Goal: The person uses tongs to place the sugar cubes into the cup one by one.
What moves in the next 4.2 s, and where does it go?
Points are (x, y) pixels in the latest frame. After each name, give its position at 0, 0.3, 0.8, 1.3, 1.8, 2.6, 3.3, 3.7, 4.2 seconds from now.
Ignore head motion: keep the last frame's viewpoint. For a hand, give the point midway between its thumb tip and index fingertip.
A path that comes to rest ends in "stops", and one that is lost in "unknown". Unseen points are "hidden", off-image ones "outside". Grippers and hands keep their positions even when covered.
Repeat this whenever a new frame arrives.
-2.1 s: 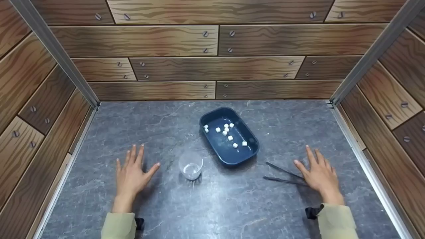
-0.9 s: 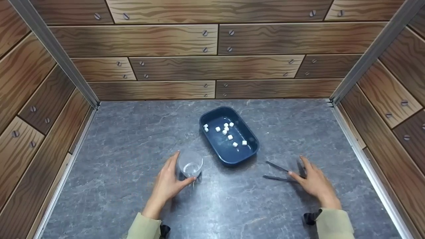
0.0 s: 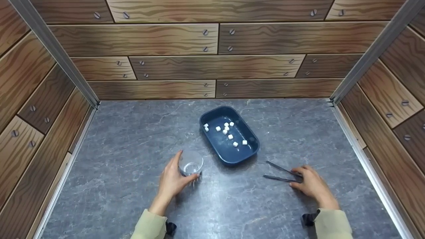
metal tongs: (287, 175) (287, 175) (287, 175) (288, 173) (288, 169) (279, 156) (269, 148) (261, 147) (252, 146)
right hand: (294, 178) (294, 179) (296, 181) (298, 181) (297, 177) (290, 164) (279, 158) (271, 156) (265, 156)

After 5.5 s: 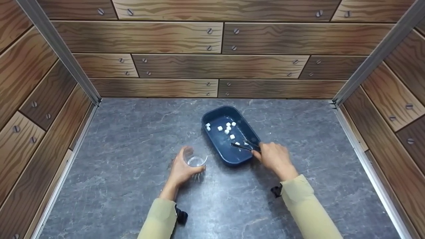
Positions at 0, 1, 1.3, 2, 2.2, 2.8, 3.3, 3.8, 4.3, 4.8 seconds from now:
metal tongs: (248, 146) (249, 147) (248, 146) (244, 145) (240, 144) (222, 152) (218, 152) (241, 136) (252, 138) (254, 145)
white sugar cube: (237, 143) (237, 143) (237, 143) (233, 140) (228, 139) (208, 146) (191, 162) stops
right hand: (262, 154) (262, 154) (262, 154) (260, 155) (257, 155) (241, 162) (237, 161) (255, 147) (266, 147) (268, 155)

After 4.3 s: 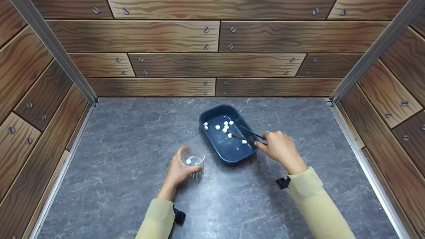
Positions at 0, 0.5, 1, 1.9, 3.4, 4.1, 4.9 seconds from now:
metal tongs: (250, 136) (251, 143) (251, 143) (250, 144) (249, 144) (249, 145) (240, 146)
white sugar cube: (244, 141) (244, 141) (244, 141) (244, 141) (242, 142) (242, 141) (229, 140)
right hand: (264, 145) (266, 153) (265, 153) (264, 150) (263, 149) (264, 151) (258, 157)

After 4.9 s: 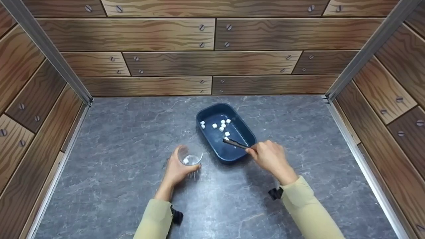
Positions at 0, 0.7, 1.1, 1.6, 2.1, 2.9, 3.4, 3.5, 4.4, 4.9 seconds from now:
metal tongs: (238, 145) (218, 151) (211, 151) (225, 141) (237, 136) stops
white sugar cube: (226, 138) (205, 145) (186, 159) hidden hidden hidden hidden hidden hidden hidden
right hand: (255, 155) (238, 162) (230, 162) (240, 152) (251, 147) stops

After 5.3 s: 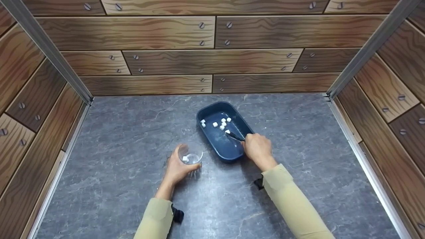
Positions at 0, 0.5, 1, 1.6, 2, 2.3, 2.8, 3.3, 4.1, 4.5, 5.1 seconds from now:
metal tongs: (236, 137) (241, 138) (239, 140) (223, 147) (214, 156) (215, 153) (228, 138) (232, 129) (232, 133) (230, 134) (229, 135)
white sugar cube: (228, 131) (231, 131) (226, 132) (208, 138) (198, 149) (190, 161) hidden hidden hidden hidden hidden
right hand: (251, 144) (255, 147) (251, 150) (239, 157) (231, 166) (231, 164) (243, 149) (247, 141) (247, 144) stops

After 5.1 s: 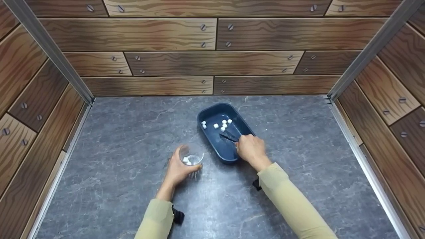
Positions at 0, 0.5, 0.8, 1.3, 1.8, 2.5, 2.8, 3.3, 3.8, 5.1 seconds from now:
metal tongs: (230, 137) (230, 136) (230, 135) (229, 135) (229, 133) (229, 133) (230, 136) (229, 138) (223, 145) (229, 140)
white sugar cube: (222, 129) (222, 129) (222, 129) (222, 129) (222, 129) (222, 128) (222, 130) (220, 132) (209, 138) (192, 158)
right hand: (245, 146) (245, 145) (245, 145) (244, 144) (243, 143) (242, 143) (244, 145) (243, 150) (241, 159) (242, 149)

